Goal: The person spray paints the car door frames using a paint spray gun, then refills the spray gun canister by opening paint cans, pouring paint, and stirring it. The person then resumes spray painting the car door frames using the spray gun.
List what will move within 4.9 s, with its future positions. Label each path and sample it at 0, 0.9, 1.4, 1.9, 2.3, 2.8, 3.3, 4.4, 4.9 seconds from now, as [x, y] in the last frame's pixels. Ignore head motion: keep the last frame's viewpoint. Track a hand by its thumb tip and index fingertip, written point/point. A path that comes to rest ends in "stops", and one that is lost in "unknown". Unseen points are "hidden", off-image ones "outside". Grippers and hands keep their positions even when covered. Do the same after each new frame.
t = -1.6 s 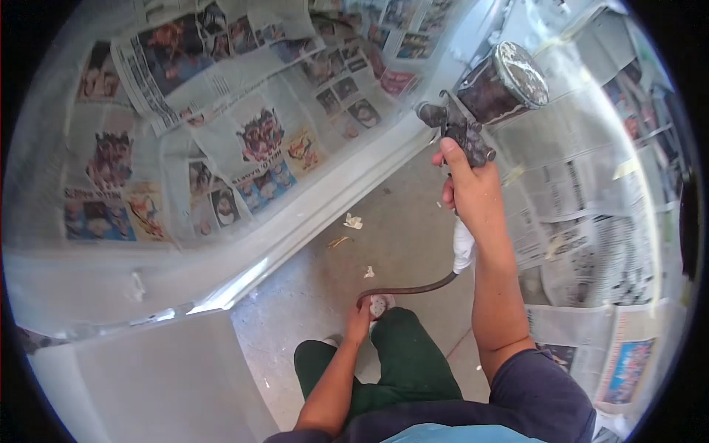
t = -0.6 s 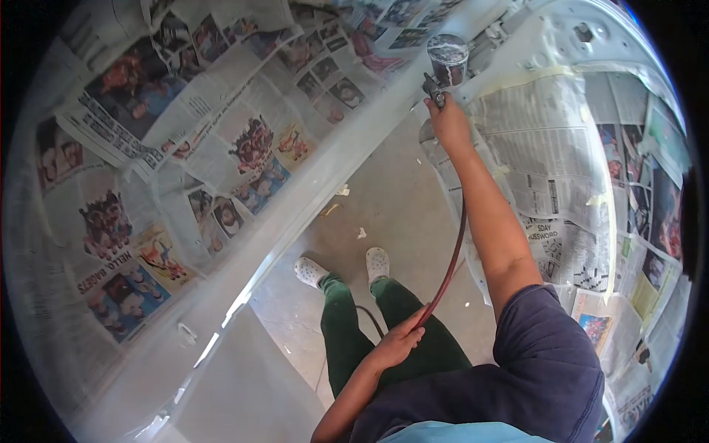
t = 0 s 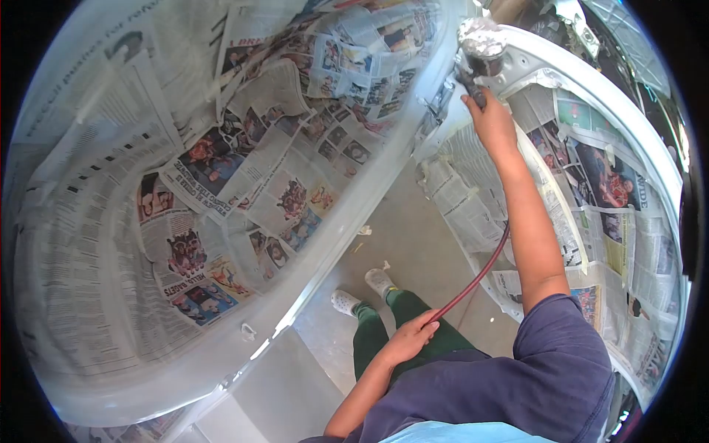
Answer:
paint spray gun with metal cup: [475, 66] [498, 7] hidden hidden hidden outside [496, 54] [398, 162] [348, 224]
red air hose: [476, 281] [466, 250] [439, 301] [331, 364] [374, 365] [506, 280] [477, 270] [417, 277] [412, 323]
paint-stained spray cup lid: [482, 35] outside hidden hidden hidden hidden [513, 23] [403, 143] [347, 203]
left hand: [438, 323]/[441, 310] [426, 331]/[426, 323] [407, 383]/[405, 370] [381, 421]/[375, 406] [390, 411]/[385, 396] [448, 357]/[442, 350] [425, 317]/[421, 311] [397, 311]/[396, 305] [390, 361]/[388, 352]
right hand: [468, 94]/[481, 90] [473, 23]/[484, 28] outside unknown

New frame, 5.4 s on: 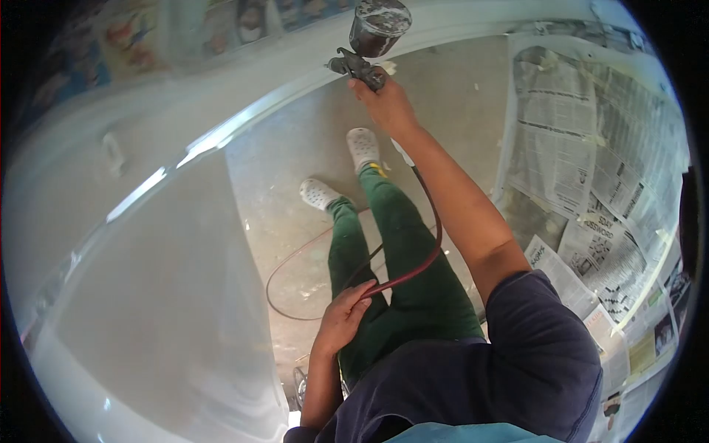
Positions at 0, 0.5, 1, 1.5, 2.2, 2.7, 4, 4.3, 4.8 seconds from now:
paint spray gun with metal cup: [364, 51] [517, 34] [494, 42] [453, 65] [373, 87] [500, 45] [290, 221] [304, 259] outside
red air hose: [424, 266] [475, 182] [448, 156] [417, 207] [404, 226] [444, 167] [391, 305] [407, 330] [317, 366]
paint-stained spray cup lid: [384, 14] [539, 24] [501, 35] [477, 55] [388, 67] [507, 36] [285, 224] [303, 251] outside
left hand: [369, 300]/[373, 283] [429, 223]/[427, 209] [402, 179]/[401, 172] [368, 229]/[369, 218] [363, 249]/[364, 238] [402, 192]/[400, 188] [362, 327]/[356, 317] [367, 345]/[365, 339] [363, 364]/[358, 357]
right hand: [351, 83]/[366, 82] [492, 44]/[500, 47] [477, 62]/[493, 54] [432, 82]/[443, 82] [359, 114]/[366, 103] [484, 63]/[495, 59] [315, 237]/[302, 231] [305, 284]/[305, 259] outside

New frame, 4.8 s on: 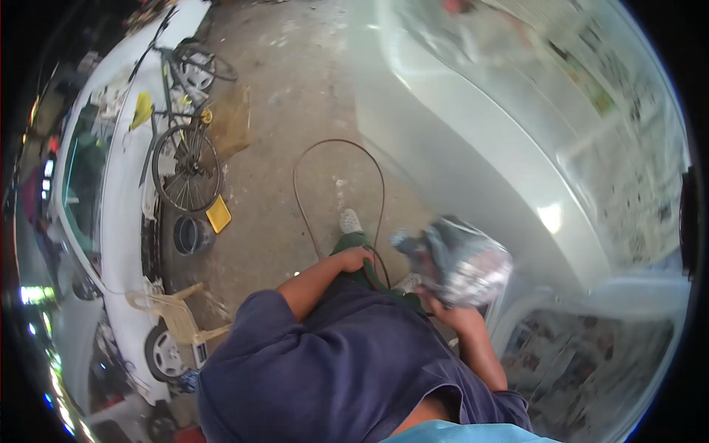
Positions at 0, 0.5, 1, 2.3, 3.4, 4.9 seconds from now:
paint spray gun with metal cup: [441, 261] [229, 105] [220, 24] outside outside outside
red air hose: [379, 221] [274, 115] [200, 83] outside outside outside
paint-stained spray cup lid: [480, 277] [250, 87] [244, 20] outside outside outside
left hand: [363, 264]/[371, 263] [252, 140]/[227, 117] [217, 36]/[208, 28] outside outside outside
right hand: [419, 292]/[424, 260] [215, 129]/[221, 112] [200, 58]/[201, 45] outside outside outside

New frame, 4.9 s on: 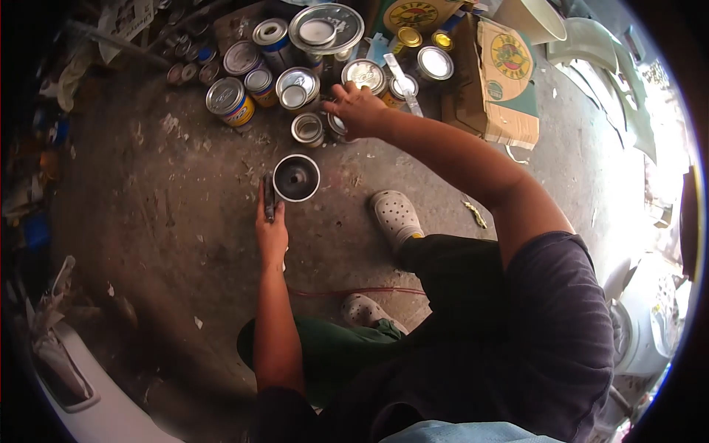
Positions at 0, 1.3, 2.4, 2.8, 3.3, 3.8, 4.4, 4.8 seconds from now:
paint spray gun with metal cup: [286, 185] [299, 189] [311, 146] [312, 136] [314, 136] [315, 136] [287, 166] [252, 181]
red air hose: [354, 290] [350, 290] [357, 322] [358, 331] [360, 332] [361, 332] [352, 308] [339, 296]
larger yellow paint can: [340, 125] [340, 125] [370, 88] [373, 66] [369, 58] [373, 57] [359, 125] [361, 122]
larger round can lid: [342, 119] [504, 87] stops
left hand: [281, 203]/[264, 184] [290, 206]/[273, 185] [303, 181]/[278, 157] [305, 169]/[273, 146] unknown
right hand: [350, 137]/[331, 109] [362, 142]/[327, 101] [367, 133]/[338, 59] [371, 115]/[329, 40] [364, 87]/[320, 36] [374, 103]/[332, 44] [347, 146]/[353, 91] [314, 146]/[312, 102]

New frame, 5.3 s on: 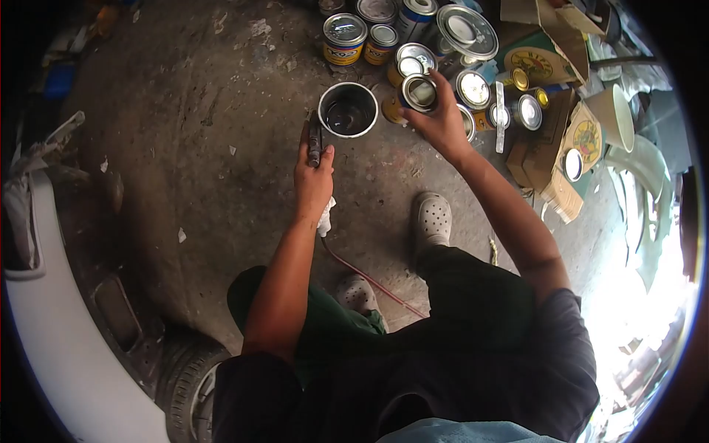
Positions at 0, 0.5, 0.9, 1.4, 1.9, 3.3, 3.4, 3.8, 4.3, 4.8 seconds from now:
paint spray gun with metal cup: [336, 120] [345, 117] [356, 117] [365, 118] [363, 118] [377, 130] [380, 133] [386, 142] [380, 148] [375, 152]
red air hose: [367, 278] [355, 297] [355, 312] [351, 317] [355, 315] [376, 282] [376, 284] [381, 285] stops
small metal can: [419, 94] [404, 90] [404, 86] [410, 82] [419, 75] [413, 103] stops
flat metal stirring stick: [501, 116] [501, 116] [501, 116] [501, 116] [501, 116] [503, 114] [523, 111] [483, 135] [426, 170] [421, 171]
left hand: [330, 149]/[306, 128] [333, 148]/[308, 120] [342, 149]/[315, 119] [350, 150]/[323, 118] [350, 148]/[324, 117] [369, 146]/[356, 142] [367, 150]/[352, 133] [371, 160]/[357, 129] [364, 165]/[350, 134] [360, 169]/[344, 139]
right hand: [403, 112]/[429, 72] [417, 120]/[372, 43] [421, 112]/[342, 54] [415, 105]/[345, 62] [423, 107]/[399, 26] [507, 136]/[504, 139] [531, 133]/[529, 130] [549, 142]/[545, 130] [443, 181]/[446, 173] [434, 183]/[438, 177]

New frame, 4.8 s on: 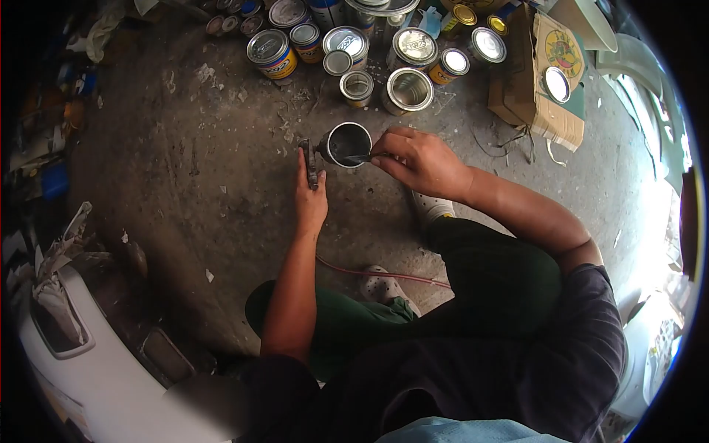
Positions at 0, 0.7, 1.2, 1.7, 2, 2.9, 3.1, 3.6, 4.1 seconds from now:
paint spray gun with metal cup: [333, 150] [327, 147] [330, 147] [330, 148] [331, 147] [355, 131] [357, 125] [351, 133] [352, 124]
red air hose: [379, 274] [376, 274] [378, 274] [377, 273] [376, 272] [383, 277] [384, 275] [383, 270] [391, 264]
flat metal stirring stick: [367, 157] [355, 134] [360, 130] [358, 131] [362, 149] [410, 116] [416, 111] [461, 58] [468, 67]
left hand: [323, 171]/[299, 149] [319, 170]/[293, 148] [321, 169]/[296, 147] [321, 171]/[296, 146] [322, 170]/[297, 145] [346, 155]/[328, 130] [353, 151]/[336, 129] [349, 155]/[333, 137] [350, 145]/[345, 143]
right hand: [381, 165]/[384, 158] [381, 139]/[377, 132] [384, 136]/[383, 128] [384, 138]/[381, 132] [382, 150]/[378, 143] [458, 113]/[458, 108] [474, 108]/[464, 107] [474, 81]/[473, 77] [458, 32]/[464, 12]

